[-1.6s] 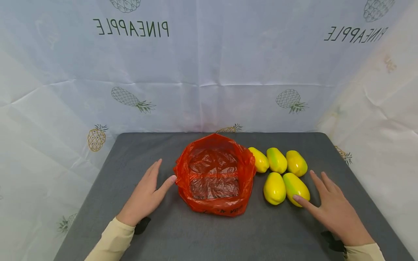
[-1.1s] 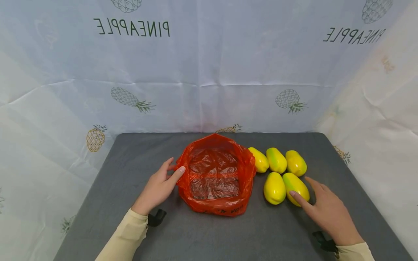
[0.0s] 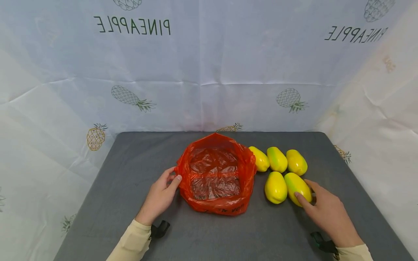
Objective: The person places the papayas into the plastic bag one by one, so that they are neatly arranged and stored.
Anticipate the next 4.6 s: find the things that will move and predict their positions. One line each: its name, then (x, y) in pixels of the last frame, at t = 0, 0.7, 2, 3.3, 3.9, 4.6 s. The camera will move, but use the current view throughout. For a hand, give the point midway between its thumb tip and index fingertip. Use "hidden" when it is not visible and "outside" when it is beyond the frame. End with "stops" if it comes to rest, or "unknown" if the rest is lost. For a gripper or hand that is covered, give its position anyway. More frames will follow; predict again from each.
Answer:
yellow papaya: (298, 189) (284, 167) (206, 157) (200, 158) stops
right hand: (303, 188) (288, 168) (206, 157) (202, 156) (246, 162) (278, 183)

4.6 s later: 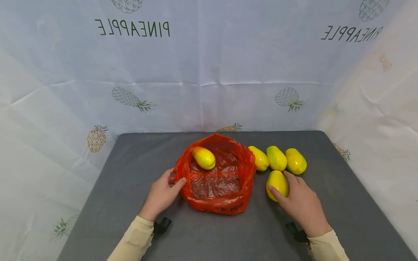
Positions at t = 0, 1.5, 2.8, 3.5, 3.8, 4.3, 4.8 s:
yellow papaya: (277, 186) (274, 178) (213, 166) (199, 176) (197, 179) stops
right hand: (279, 182) (274, 178) (212, 166) (197, 177) (196, 180) stops

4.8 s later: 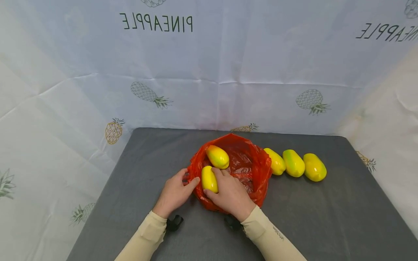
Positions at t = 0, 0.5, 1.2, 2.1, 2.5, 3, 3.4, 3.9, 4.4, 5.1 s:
yellow papaya: (315, 167) (315, 167) (315, 167) (315, 166) (315, 166) (314, 166) (315, 166) (319, 166) (322, 163) (315, 157)
right hand: (207, 181) (211, 180) (282, 155) (318, 157) (321, 161) (320, 162) (321, 163) (325, 162) (329, 160) (319, 153)

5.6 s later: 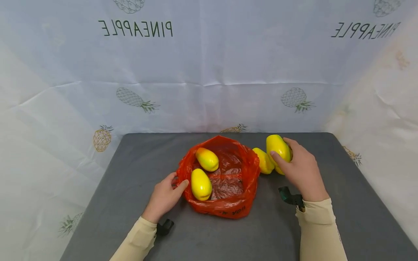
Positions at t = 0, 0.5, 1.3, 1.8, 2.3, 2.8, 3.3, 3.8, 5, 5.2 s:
yellow papaya: (279, 150) (247, 148) (227, 154) (223, 154) (222, 154) (221, 154) (221, 155) (225, 157) stops
yellow papaya: (280, 169) (280, 169) (280, 169) (280, 169) (280, 169) (280, 169) (280, 169) (280, 169) (280, 169) (284, 160)
right hand: (279, 146) (247, 145) (227, 151) (223, 152) (221, 152) (221, 154) (222, 155) (222, 152) (286, 153) (289, 154)

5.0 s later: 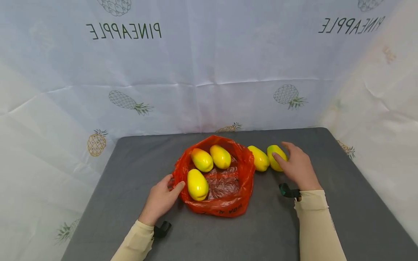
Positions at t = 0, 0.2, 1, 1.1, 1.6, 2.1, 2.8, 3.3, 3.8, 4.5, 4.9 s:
yellow papaya: (276, 157) (277, 157) (277, 157) (277, 157) (278, 156) (282, 150) (270, 147) (253, 153) (232, 163) (221, 180) (222, 185)
right hand: (280, 150) (282, 150) (281, 153) (281, 153) (282, 154) (286, 148) (272, 145) (254, 150) (231, 162) (219, 180) (220, 185)

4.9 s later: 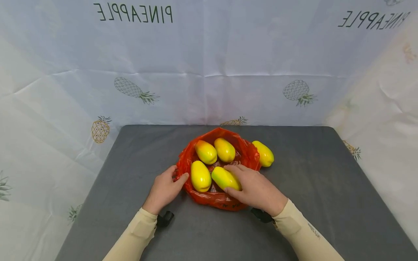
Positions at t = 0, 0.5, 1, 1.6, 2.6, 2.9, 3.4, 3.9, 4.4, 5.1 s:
yellow papaya: (264, 154) (264, 154) (264, 154) (264, 154) (264, 154) (264, 154) (264, 153) (264, 152) (264, 152) (271, 150)
right hand: (224, 180) (224, 183) (225, 188) (224, 187) (263, 142) (265, 143) (265, 148) (264, 149) (264, 149) (273, 145)

